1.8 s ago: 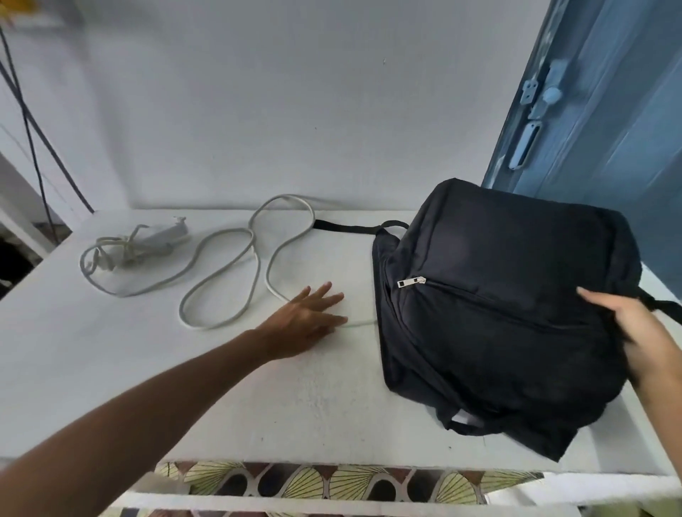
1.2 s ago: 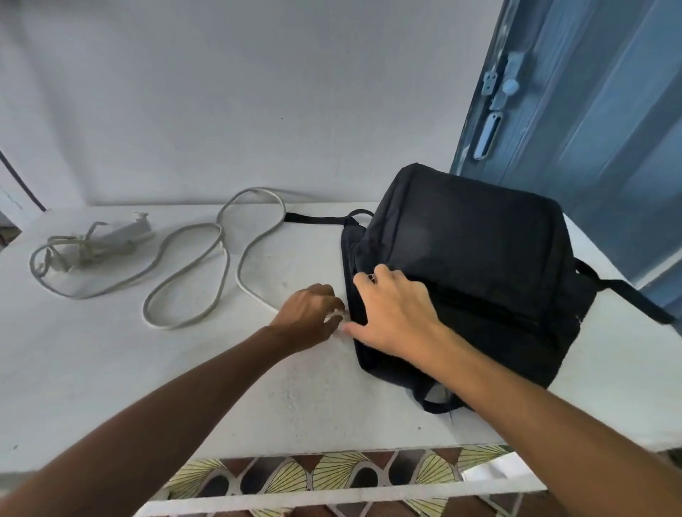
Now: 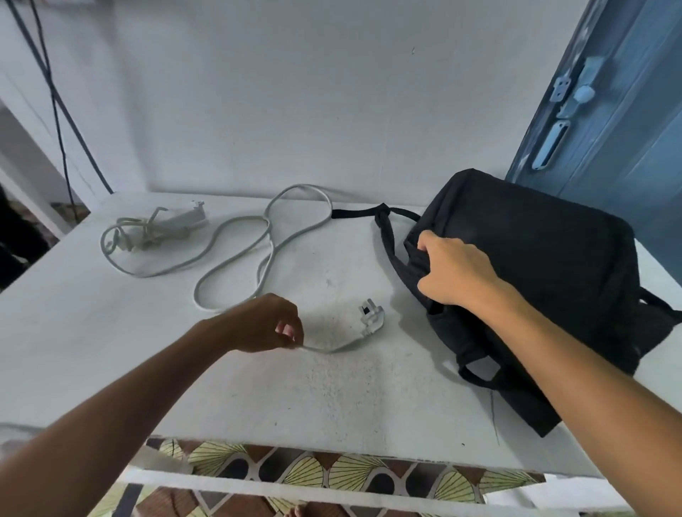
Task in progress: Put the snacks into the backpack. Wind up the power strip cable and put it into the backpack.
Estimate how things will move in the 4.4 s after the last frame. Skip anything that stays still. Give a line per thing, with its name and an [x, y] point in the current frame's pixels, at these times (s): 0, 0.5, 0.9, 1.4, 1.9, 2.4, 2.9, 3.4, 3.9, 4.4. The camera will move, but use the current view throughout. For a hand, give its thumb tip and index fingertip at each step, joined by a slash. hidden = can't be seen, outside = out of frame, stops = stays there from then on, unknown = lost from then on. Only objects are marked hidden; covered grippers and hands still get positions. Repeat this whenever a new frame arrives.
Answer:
black backpack: [527, 288] [488, 271] stops
white power strip with cable: [160, 228] [154, 228] [143, 222] [151, 220] [131, 189] [127, 183] [142, 187] [164, 171] [140, 175] [129, 166]
left hand: [295, 344]/[301, 343] [266, 330]/[271, 319] [122, 270]/[123, 252] [150, 237]/[143, 210] [139, 193]/[150, 202] [129, 191]/[161, 199] [131, 162]/[165, 191] [103, 164]/[124, 171] [114, 191]/[116, 174] [134, 215]/[103, 128]
right hand: [433, 275]/[423, 250] [346, 294]/[352, 268] [232, 275]/[221, 266] [186, 221]/[205, 202] [154, 197]/[163, 169] [128, 208]/[150, 192] [145, 184]/[153, 184] [168, 169]/[178, 169] [125, 175]/[153, 167] [106, 175]/[132, 168]

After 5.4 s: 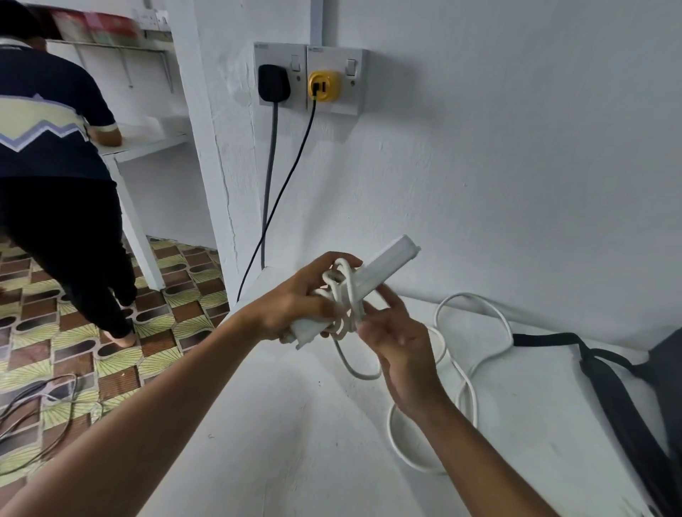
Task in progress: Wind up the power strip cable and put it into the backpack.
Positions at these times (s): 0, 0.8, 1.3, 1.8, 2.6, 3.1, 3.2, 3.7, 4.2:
white power strip with cable: [355, 290] [377, 306] [373, 309] [352, 290] [297, 298] [272, 295] [272, 301] [289, 337] [309, 355]
left hand: [346, 306]/[360, 272] [364, 311]/[361, 282] [369, 337]/[362, 294] [352, 311]/[353, 291] [294, 301]/[294, 296] [264, 300]/[283, 306] [264, 305]/[284, 304] [289, 327]/[292, 334] [318, 338]/[308, 348]
right hand: [351, 326]/[354, 323] [384, 286]/[367, 291] [376, 290]/[368, 295] [369, 283]/[366, 282] [328, 335]/[324, 344] [330, 364]/[326, 356] [337, 364]/[332, 360] [331, 347]/[324, 332] [310, 353]/[307, 341]

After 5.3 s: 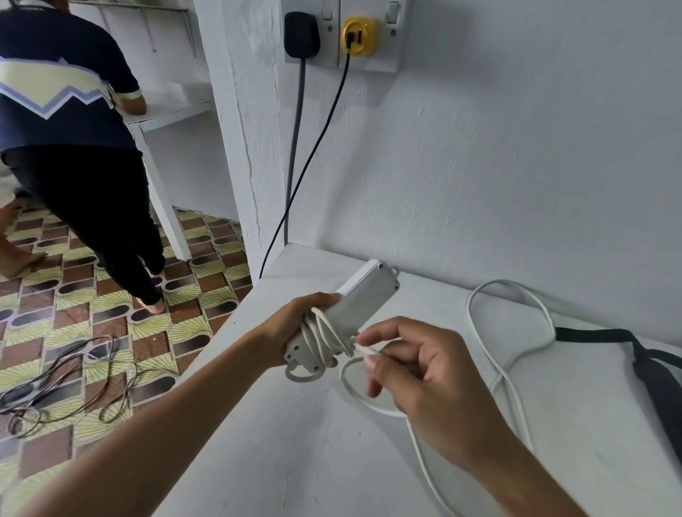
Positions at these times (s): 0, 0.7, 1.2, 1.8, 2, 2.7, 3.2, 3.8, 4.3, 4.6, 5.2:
white power strip with cable: [341, 318] [338, 329] [314, 296] [304, 282] [318, 289] [355, 324] [334, 318] [339, 323] [323, 305] [389, 350] [374, 310]
left hand: [340, 302]/[351, 338] [334, 319]/[344, 345] [302, 285]/[326, 309] [299, 266]/[317, 293] [313, 278]/[324, 301] [347, 292]/[367, 329] [333, 307]/[337, 316] [327, 283]/[348, 351] [333, 322]/[320, 297] [385, 336]/[382, 291] [364, 289]/[370, 310]
right hand: [364, 356]/[355, 351] [406, 317]/[390, 312] [472, 367]/[451, 367] [487, 415]/[457, 408] [483, 433]/[460, 428] [372, 356]/[359, 350] [360, 356]/[346, 355] [366, 375]/[343, 341] [360, 408]/[352, 376] [405, 300]/[398, 291] [384, 317]/[388, 330]

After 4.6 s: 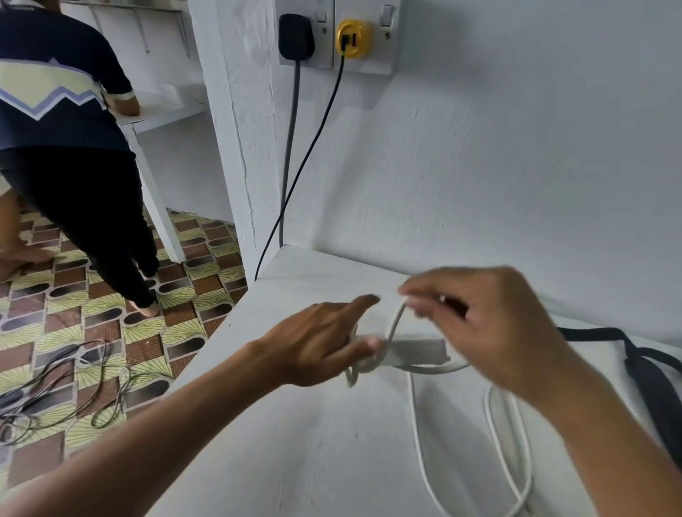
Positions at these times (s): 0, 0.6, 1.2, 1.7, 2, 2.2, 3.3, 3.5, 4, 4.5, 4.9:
white power strip with cable: [386, 352] [371, 311] [338, 296] [360, 329] [408, 355] [394, 311] [331, 346] [334, 349] [337, 350] [405, 341] [492, 421]
left hand: [381, 338]/[378, 292] [361, 291]/[367, 312] [354, 311]/[329, 284] [350, 343]/[377, 275] [387, 374]/[414, 310] [373, 314]/[377, 266] [319, 335]/[349, 354] [319, 338]/[350, 359] [336, 346]/[333, 351] [405, 353]/[381, 328] [461, 424]/[468, 361]
right hand: [401, 301]/[394, 292] [381, 318]/[384, 331] [356, 373]/[340, 359] [429, 320]/[432, 350] [446, 265]/[447, 270] [414, 302]/[422, 323] [372, 400]/[368, 395] [375, 398]/[370, 398] [378, 409]/[378, 381] [434, 486]/[409, 446] [547, 417]/[549, 450]

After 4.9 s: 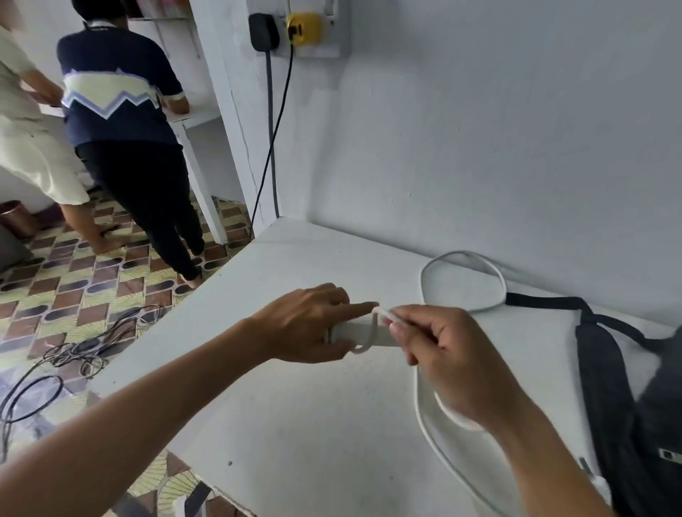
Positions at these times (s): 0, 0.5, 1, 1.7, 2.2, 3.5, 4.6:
white power strip with cable: [368, 333] [398, 305] [342, 293] [321, 283] [392, 362] [335, 311] [322, 264]
left hand: [355, 340]/[374, 295] [380, 291]/[387, 282] [346, 282]/[330, 289] [332, 295]/[313, 278] [377, 367]/[370, 284] [317, 300]/[345, 319] [316, 278]/[313, 225]
right hand: [389, 320]/[392, 347] [406, 296]/[393, 298] [387, 341]/[373, 344] [371, 391]/[352, 372] [429, 276]/[426, 274] [309, 381]/[346, 305] [362, 366]/[347, 355]

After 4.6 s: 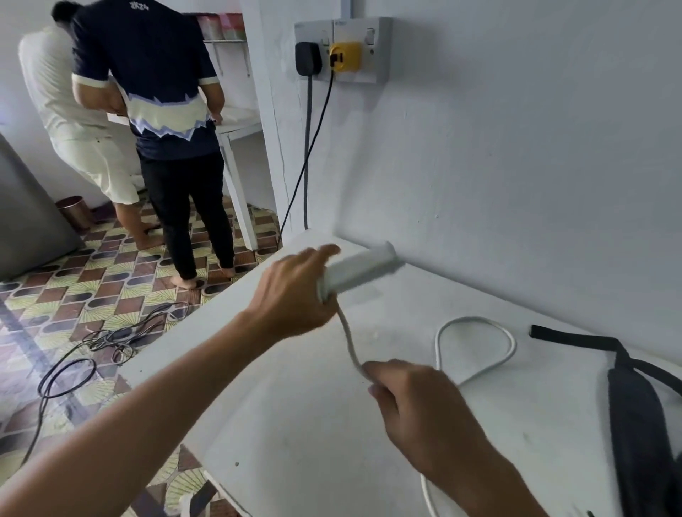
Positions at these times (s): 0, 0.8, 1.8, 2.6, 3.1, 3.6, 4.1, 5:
white power strip with cable: [341, 277] [357, 292] [382, 337] [313, 272] [290, 259] [305, 279] [330, 297] [345, 299]
left hand: [334, 290]/[336, 239] [354, 258]/[354, 291] [370, 336]/[376, 246] [298, 248]/[323, 278] [267, 232]/[287, 259] [290, 244]/[299, 272] [323, 267]/[344, 270] [300, 240]/[339, 274]
right hand: [371, 382]/[357, 370] [376, 318]/[368, 335] [382, 281]/[399, 293] [358, 348]/[345, 332] [374, 362]/[350, 333] [448, 308]/[424, 295] [334, 388]/[317, 379] [362, 298]/[366, 304]

